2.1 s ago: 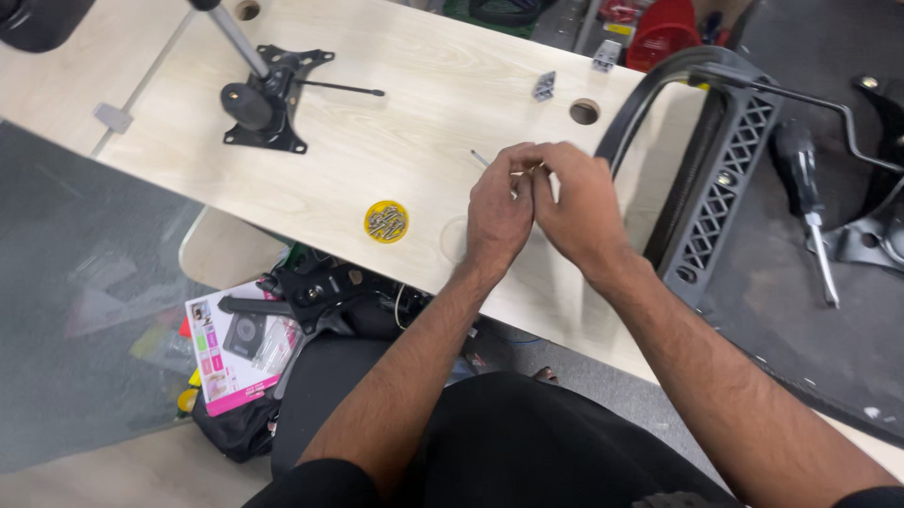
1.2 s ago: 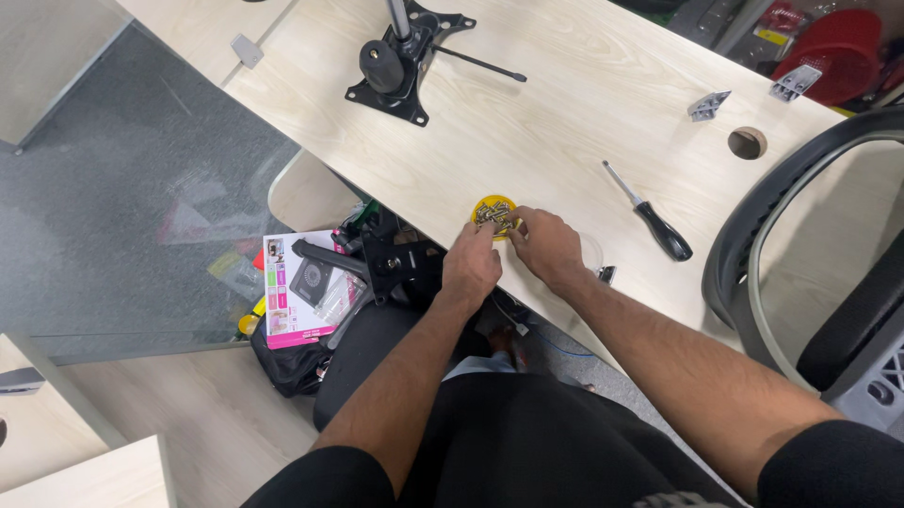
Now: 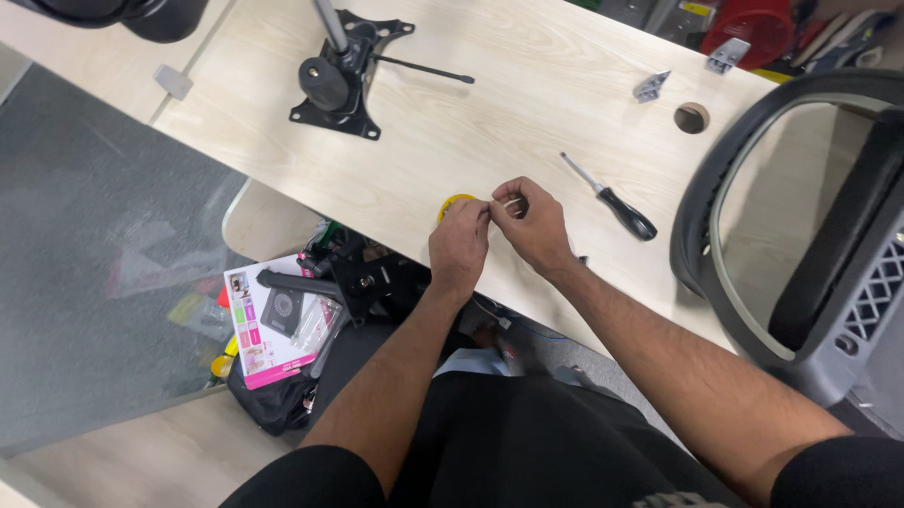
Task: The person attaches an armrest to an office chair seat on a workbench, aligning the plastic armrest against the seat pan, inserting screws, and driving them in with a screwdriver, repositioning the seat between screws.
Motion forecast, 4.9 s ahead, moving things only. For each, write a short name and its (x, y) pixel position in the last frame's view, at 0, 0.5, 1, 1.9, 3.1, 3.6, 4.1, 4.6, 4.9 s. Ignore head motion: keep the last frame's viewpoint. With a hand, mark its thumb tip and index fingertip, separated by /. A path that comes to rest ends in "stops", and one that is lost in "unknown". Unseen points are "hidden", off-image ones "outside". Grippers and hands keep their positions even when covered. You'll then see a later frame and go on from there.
small silver screw: (510, 202) (640, 182) (892, 260) (886, 319) (892, 311) (884, 316) (883, 319) (873, 316) (870, 315)
left hand: (486, 213)/(486, 207) (634, 194)/(636, 180) (877, 274)/(887, 258) (829, 271)/(797, 251) (880, 319)/(885, 270) (896, 333)/(886, 310) (891, 335)/(888, 310) (878, 332)/(874, 311) (876, 330)/(870, 307)
right hand: (492, 207)/(497, 200) (649, 191)/(653, 173) outside outside outside outside outside outside outside

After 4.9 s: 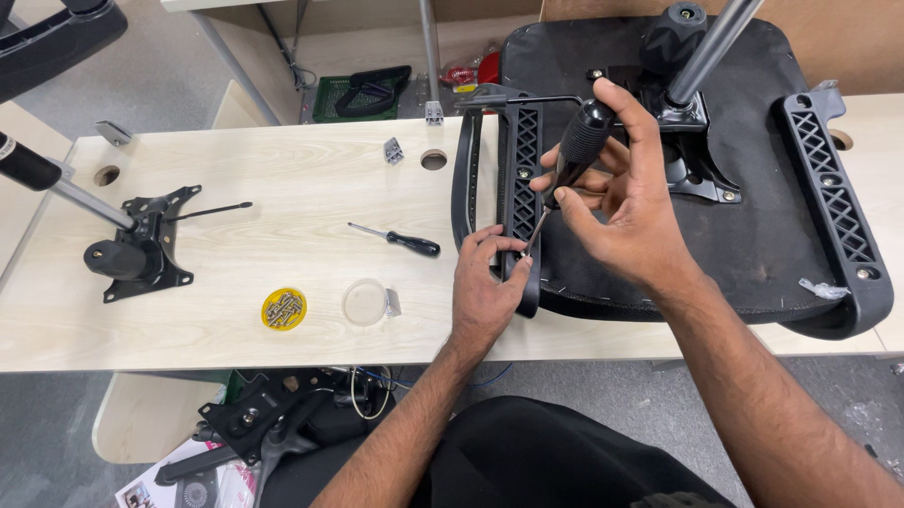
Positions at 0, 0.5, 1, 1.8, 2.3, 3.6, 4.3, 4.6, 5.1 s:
large black-handled screwdriver: (566, 171) (551, 178) (549, 189) (544, 182) (545, 176) (550, 173) (541, 176) (548, 177) (552, 176)
right hand: (562, 194)/(604, 89) (527, 206)/(567, 115) (544, 194)/(562, 126) (546, 180)/(554, 111) (557, 172)/(566, 108) (555, 176)/(568, 106) (540, 180)/(557, 104) (542, 174)/(562, 111) (539, 175)/(560, 111)

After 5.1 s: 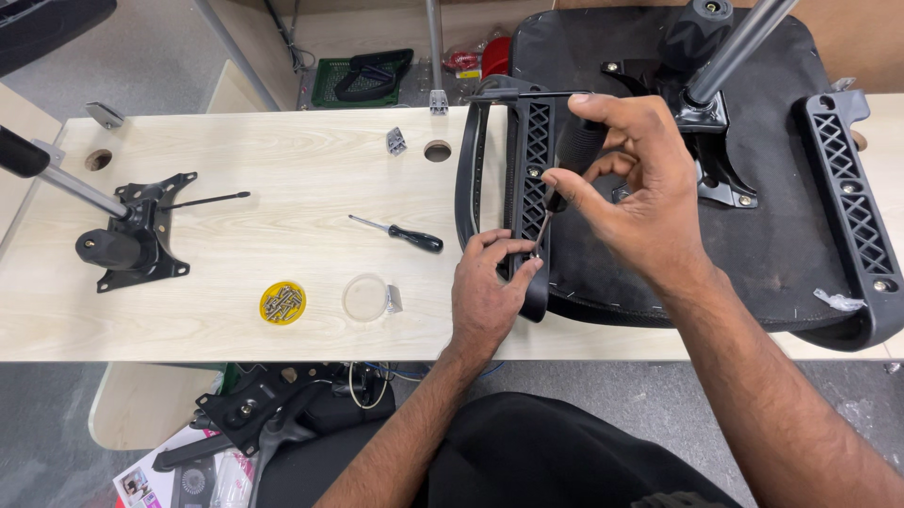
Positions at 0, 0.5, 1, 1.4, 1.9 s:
left hand: (539, 265)/(530, 250) (536, 262)/(529, 248) (547, 265)/(531, 237) (537, 243)/(536, 232) (532, 244)/(540, 232)
right hand: (552, 176)/(578, 109) (565, 179)/(575, 109) (551, 176)/(583, 119) (571, 164)/(592, 116) (558, 184)/(570, 99)

